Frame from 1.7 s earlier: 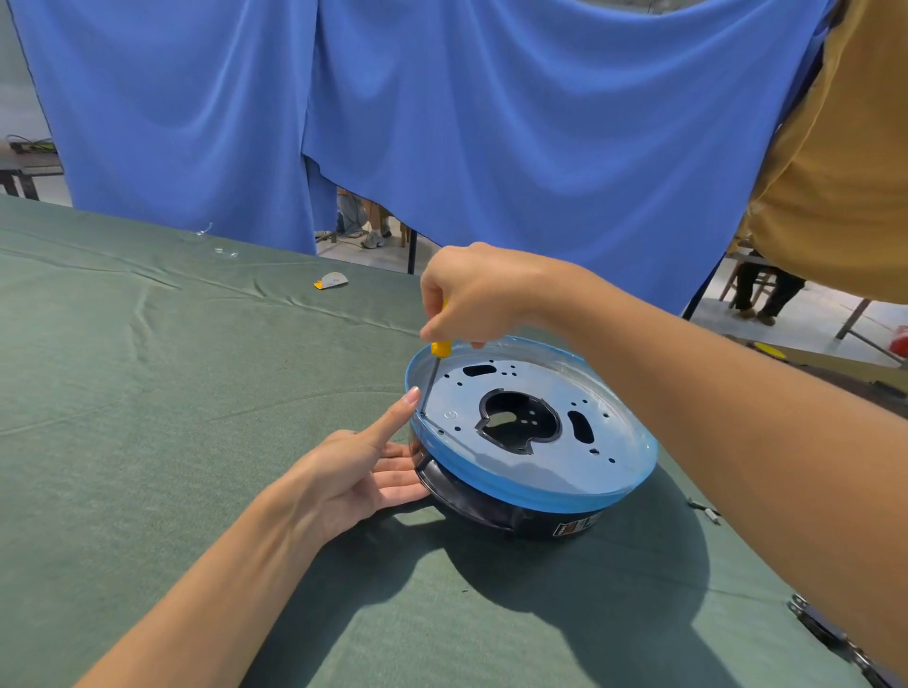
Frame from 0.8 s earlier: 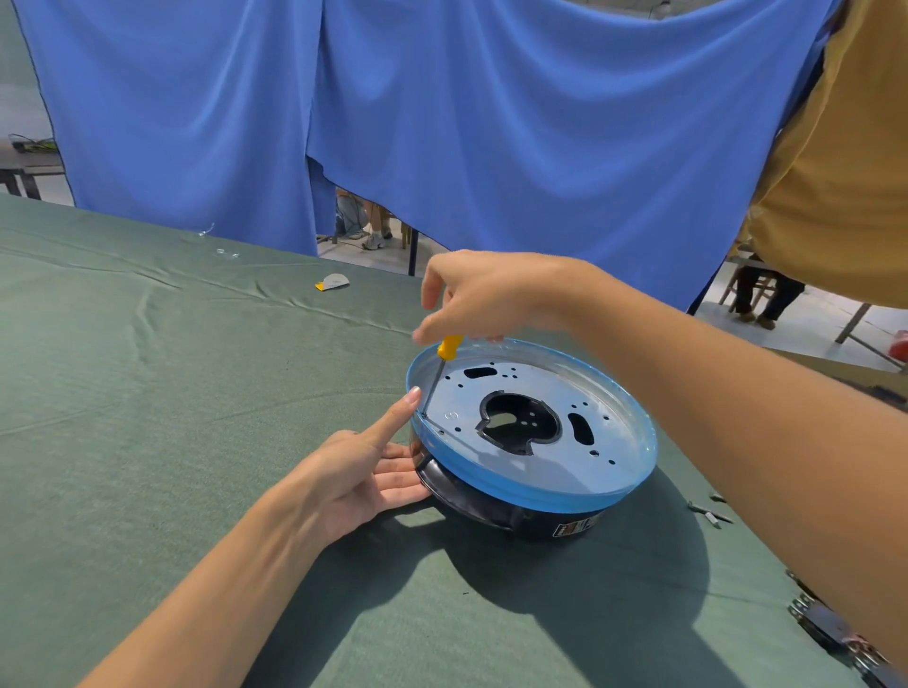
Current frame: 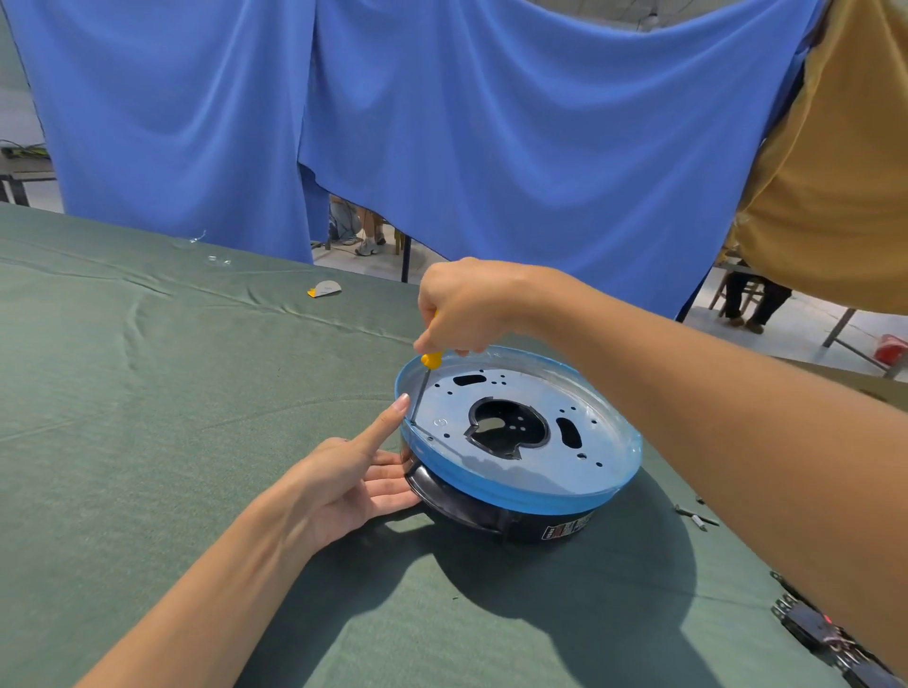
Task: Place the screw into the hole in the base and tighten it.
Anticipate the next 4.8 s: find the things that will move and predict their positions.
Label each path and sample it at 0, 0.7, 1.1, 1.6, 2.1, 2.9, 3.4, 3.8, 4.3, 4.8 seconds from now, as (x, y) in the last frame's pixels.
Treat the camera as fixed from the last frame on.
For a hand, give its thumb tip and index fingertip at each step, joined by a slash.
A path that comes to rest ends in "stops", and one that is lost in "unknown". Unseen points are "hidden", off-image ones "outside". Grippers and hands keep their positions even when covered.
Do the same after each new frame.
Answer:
yellow-handled screwdriver: (431, 362) (438, 318) (443, 321) (431, 323) (419, 327) (404, 330) (405, 321) (416, 314) stops
round blue and black appliance base: (514, 441) (488, 416) (487, 416) (473, 419) stops
left hand: (419, 407)/(409, 461) (377, 432)/(383, 428) (380, 440)/(385, 429) (361, 419)/(366, 416) (367, 422)/(375, 419) (373, 428)/(382, 425) (369, 436)/(377, 426) (371, 431)/(374, 419) (361, 435)/(370, 418) (367, 438)/(378, 422)
right hand: (421, 337)/(449, 344) (425, 286)/(452, 302) (429, 291)/(452, 309) (414, 294)/(432, 307) (400, 299)/(416, 308) (387, 311)/(419, 321) (394, 298)/(410, 299) (398, 284)/(425, 293) (390, 284)/(435, 302) (395, 288)/(422, 292)

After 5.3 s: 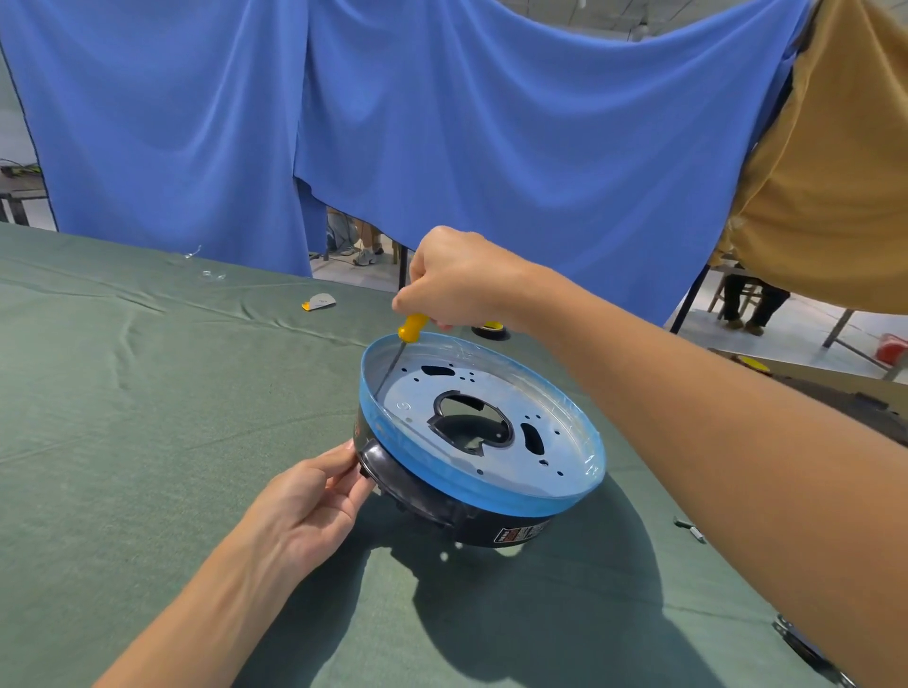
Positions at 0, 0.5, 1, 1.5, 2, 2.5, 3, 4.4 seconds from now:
yellow-handled screwdriver: (409, 333) (422, 330) (389, 357) (407, 343) (424, 330) (440, 316) (442, 340) (502, 449)
round blue and black appliance base: (475, 437) (480, 435) (470, 444) (479, 440) (473, 429) (482, 433) (507, 445) (572, 505)
left hand: (361, 458)/(372, 443) (364, 455)/(371, 436) (352, 395)/(364, 441) (354, 452)/(372, 444) (361, 440)/(371, 428) (365, 430)/(374, 420) (386, 464)/(398, 452) (513, 564)/(486, 485)
right hand: (404, 300)/(423, 314) (420, 290)/(452, 304) (371, 335)/(410, 332) (386, 313)/(422, 326) (408, 308)/(426, 316) (437, 280)/(473, 287) (433, 303)/(465, 326) (484, 433)/(493, 445)

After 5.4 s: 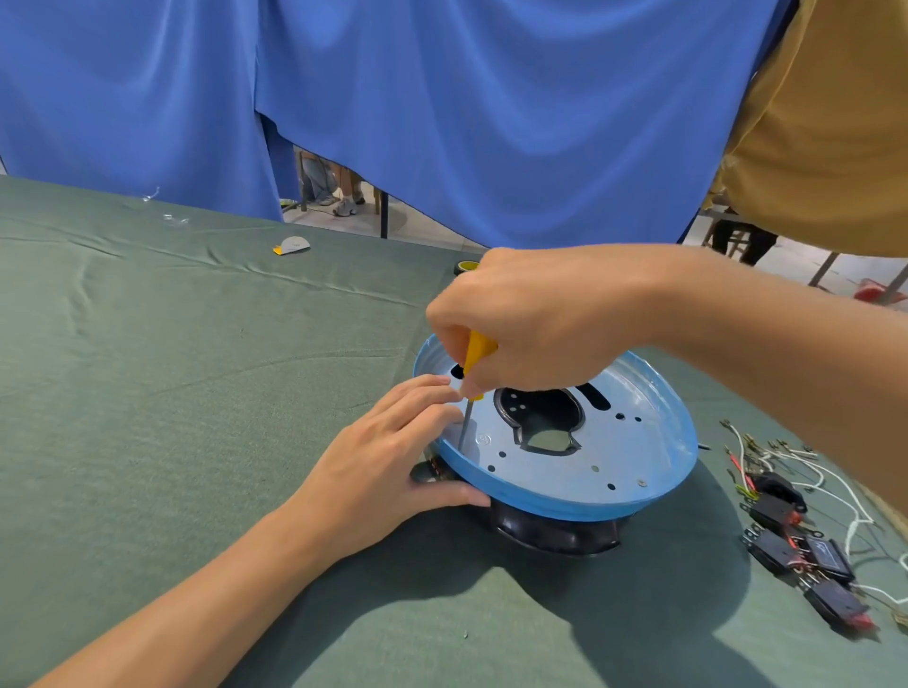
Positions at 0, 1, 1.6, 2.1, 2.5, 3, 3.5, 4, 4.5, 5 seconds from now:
round blue and black appliance base: (550, 438) (583, 474) (582, 475) stops
left hand: (489, 490)/(459, 425) (444, 411)/(490, 397) (445, 406)/(492, 380) (447, 407)/(494, 380) (445, 406)/(491, 380) (446, 405)/(494, 384) (448, 405)/(494, 392) (443, 404)/(492, 373) stops
right hand: (454, 380)/(476, 362) (445, 368)/(475, 364) (425, 351)/(466, 349) (443, 371)/(460, 379) (457, 335)/(482, 359) (450, 365)/(473, 389) (461, 373)/(452, 386) (477, 356)/(486, 385) (466, 373)/(471, 374) (470, 361)/(504, 394)

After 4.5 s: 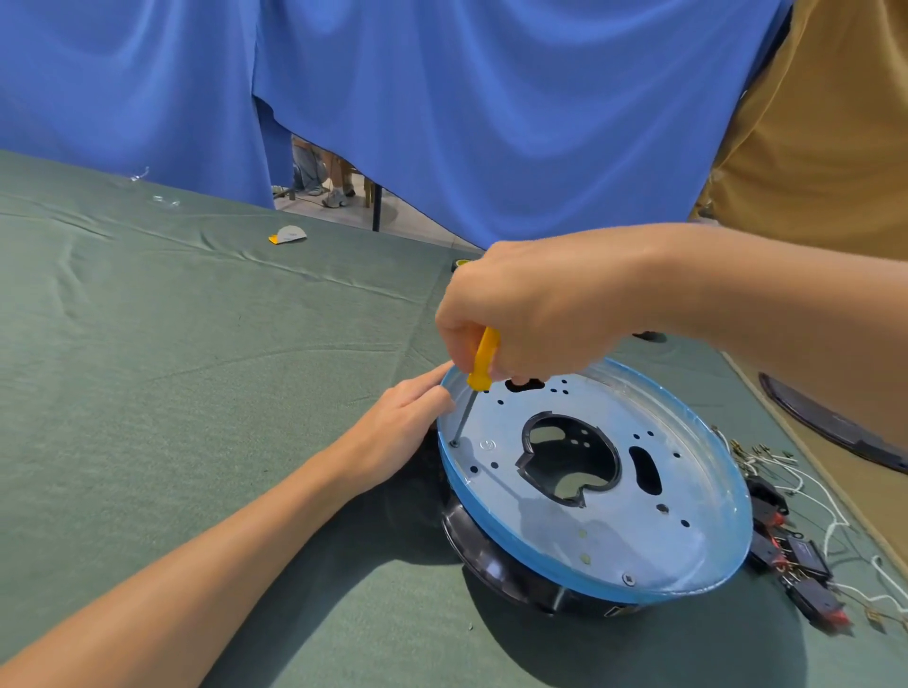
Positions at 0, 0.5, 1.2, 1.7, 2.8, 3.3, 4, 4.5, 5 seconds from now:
left hand: (453, 400)/(501, 383) (452, 399)/(500, 378) (452, 399)/(501, 376) (448, 400)/(502, 375) (450, 402)/(498, 371) (450, 401)/(496, 373) (449, 401)/(498, 380) (450, 399)/(503, 377) (448, 400)/(491, 403)
right hand: (478, 371)/(481, 372) (483, 359)/(517, 392) (467, 343)/(516, 376) (471, 354)/(495, 358) (467, 374)/(501, 355) (474, 362)/(522, 361) (477, 350)/(519, 366) (470, 378)/(494, 376) (455, 354)/(497, 367)

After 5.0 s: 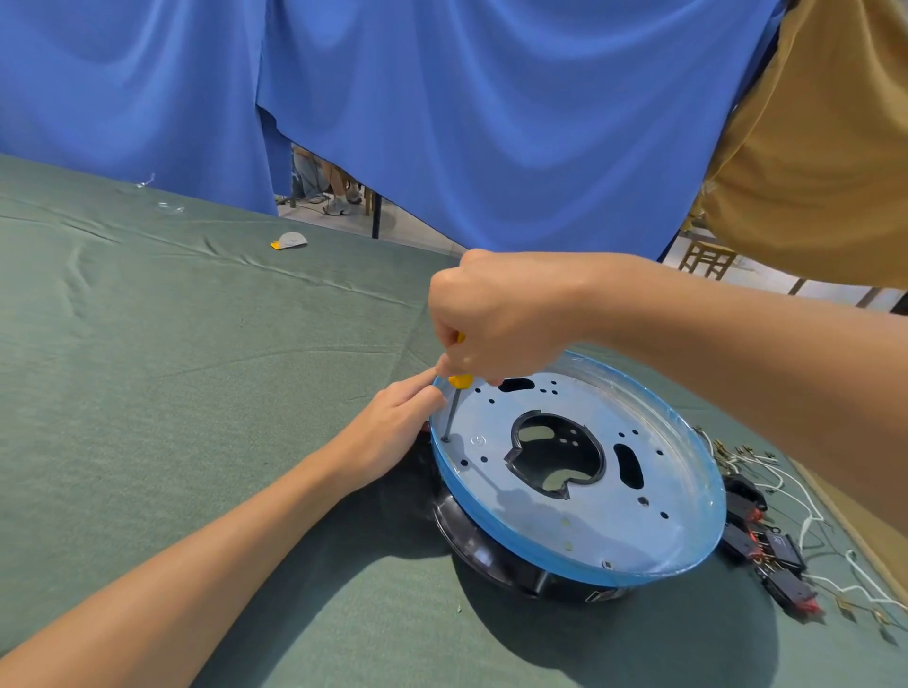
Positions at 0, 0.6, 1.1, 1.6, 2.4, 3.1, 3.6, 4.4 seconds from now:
yellow-handled screwdriver: (460, 377) (488, 372) (498, 354) (491, 350) (479, 356) (484, 358) (483, 352) (476, 355)
round blue and black appliance base: (566, 470) (570, 471) (576, 486) stops
left hand: (441, 397)/(481, 400) (447, 438)/(456, 440) (464, 415)/(468, 423) (463, 412)/(474, 429) (457, 420)/(439, 436) (457, 387)/(419, 416) (460, 397)/(395, 403) (456, 397)/(404, 408)
right hand: (447, 352)/(485, 363) (473, 347)/(506, 369) (487, 360)/(490, 356) (484, 356)/(476, 354) (479, 326)/(487, 350) (486, 350)/(505, 355) (480, 321)/(512, 338) (450, 328)/(502, 339)

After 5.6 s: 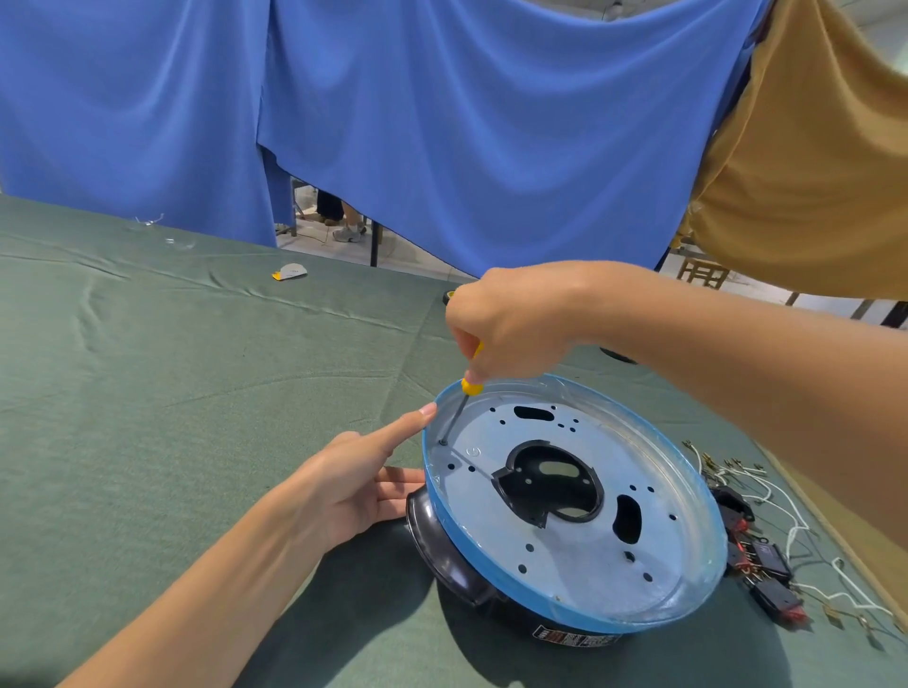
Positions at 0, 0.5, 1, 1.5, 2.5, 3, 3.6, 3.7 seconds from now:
right hand: (468, 365)/(494, 359) (459, 375)/(490, 365) (464, 347)/(482, 370) (477, 374)/(473, 374) (448, 359)/(484, 353) (468, 369)/(476, 355) (438, 351)/(489, 353) (436, 351)/(492, 356)

